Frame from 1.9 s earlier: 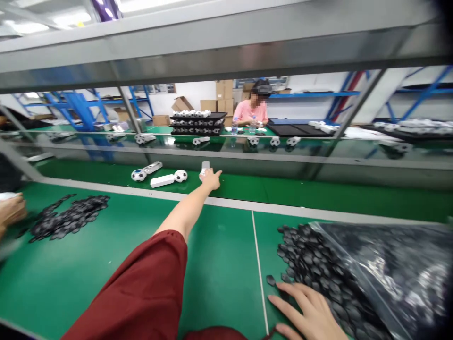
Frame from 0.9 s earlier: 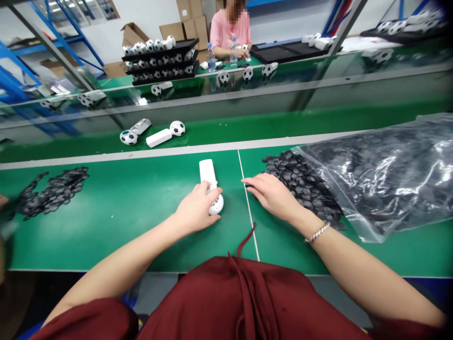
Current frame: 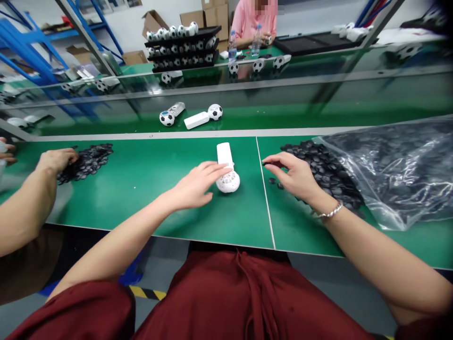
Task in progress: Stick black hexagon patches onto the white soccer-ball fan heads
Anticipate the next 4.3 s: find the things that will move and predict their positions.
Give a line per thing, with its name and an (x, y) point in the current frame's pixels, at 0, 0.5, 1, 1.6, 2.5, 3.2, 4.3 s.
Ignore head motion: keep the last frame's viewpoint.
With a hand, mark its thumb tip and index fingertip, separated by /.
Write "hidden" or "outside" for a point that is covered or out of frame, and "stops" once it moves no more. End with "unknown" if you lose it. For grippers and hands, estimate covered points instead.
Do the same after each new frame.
white soccer-ball handheld fan: (226, 170) (239, 174) stops
black hexagon patch: (263, 163) (264, 163) (261, 168) (265, 168) (250, 178) stops
left hand: (211, 195)/(232, 174) (247, 184)/(242, 169) (245, 182)/(240, 158) (245, 180)/(246, 155) (251, 181)/(250, 158) stops
right hand: (267, 166)/(262, 164) (267, 165)/(266, 164) (266, 169)/(261, 168) (267, 168)/(267, 170) (255, 178)/(251, 181) (253, 178)/(253, 171) (253, 178)/(255, 167)

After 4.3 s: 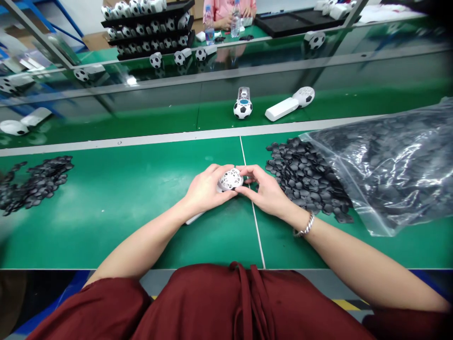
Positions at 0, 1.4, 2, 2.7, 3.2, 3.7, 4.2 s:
black hexagon patch: (234, 189) (224, 187) (221, 188) (222, 190) (220, 191) hidden hidden
black hexagon patch: hidden (245, 186) (239, 190) (237, 190) (235, 192) (233, 193) (228, 195)
left hand: (236, 193)/(233, 168) (216, 188)/(236, 168) (241, 197)/(236, 170) (237, 193)/(234, 169) (240, 198)/(238, 171) (244, 201)/(236, 169) (241, 204)/(241, 176)
right hand: (238, 189)/(239, 177) (249, 186)/(243, 187) (243, 190)/(242, 189) (239, 189)/(243, 188) (274, 159)/(275, 161) (268, 169)/(270, 167) (264, 172)/(267, 173)

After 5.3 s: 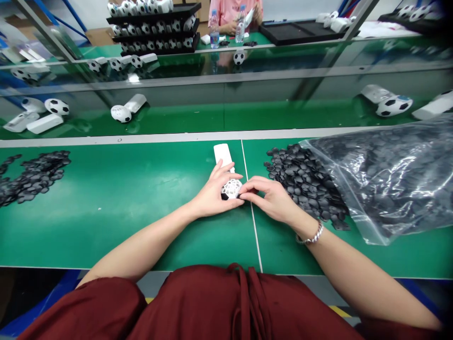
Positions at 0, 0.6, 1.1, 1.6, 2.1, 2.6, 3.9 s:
white soccer-ball handheld fan: (228, 177) (229, 175) (229, 175) (230, 176) (237, 180) (239, 179) (243, 161)
black hexagon patch: (239, 195) (238, 193) (237, 194) (232, 197) (222, 194) (221, 193) (225, 171)
black hexagon patch: hidden hidden hidden hidden (246, 182) (236, 193) (238, 170)
left hand: (242, 204)/(242, 179) (240, 198)/(244, 181) (240, 201)/(242, 182) (234, 204)/(236, 178) (229, 199)/(238, 177) (235, 198)/(238, 176) (238, 175)/(241, 157)
right hand: (242, 194)/(240, 196) (240, 193)/(243, 192) (258, 167)/(258, 165) (266, 166)/(266, 164) (249, 182)/(247, 180) (242, 192)/(235, 192) (250, 180)/(251, 174)

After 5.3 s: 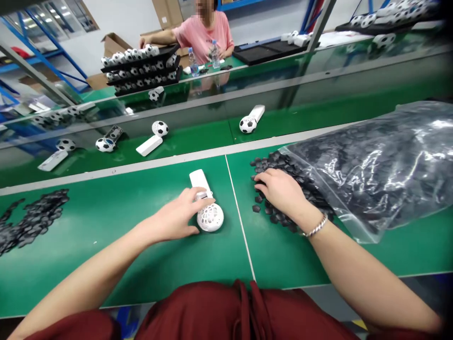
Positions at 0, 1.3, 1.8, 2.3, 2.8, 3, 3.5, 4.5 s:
black hexagon patch: hidden (239, 195) (228, 204) (225, 208) (223, 207) (223, 205) (214, 208) (211, 207)
left hand: (199, 228)/(215, 202) (224, 211)/(216, 180) (224, 212)/(217, 182) (226, 212)/(219, 183) (224, 211)/(218, 183) (224, 209)/(219, 185) (204, 207)/(222, 185) (222, 219)/(223, 184)
right hand: (257, 185)/(256, 183) (243, 196)/(239, 196) (233, 205)/(229, 204) (227, 209)/(226, 211) (226, 205)/(229, 207) (225, 204)/(230, 205) (257, 193)/(257, 193) (231, 209)/(223, 212)

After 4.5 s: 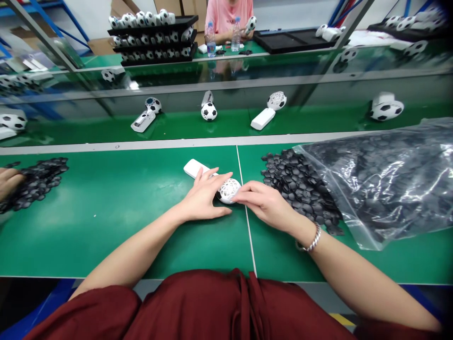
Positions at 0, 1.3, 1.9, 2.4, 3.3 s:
black hexagon patch: (234, 199) (232, 198) (228, 202) (222, 201) (222, 201)
black hexagon patch: hidden hidden (261, 174) (245, 188) (235, 199)
left hand: (228, 209)/(233, 174) (235, 204)/(232, 177) (234, 208)/(235, 180) (229, 208)/(240, 182) (237, 205)/(239, 186)
right hand: (241, 200)/(232, 201) (234, 200)/(237, 188) (268, 175)/(269, 175) (250, 188)/(244, 187) (238, 199)/(239, 198)

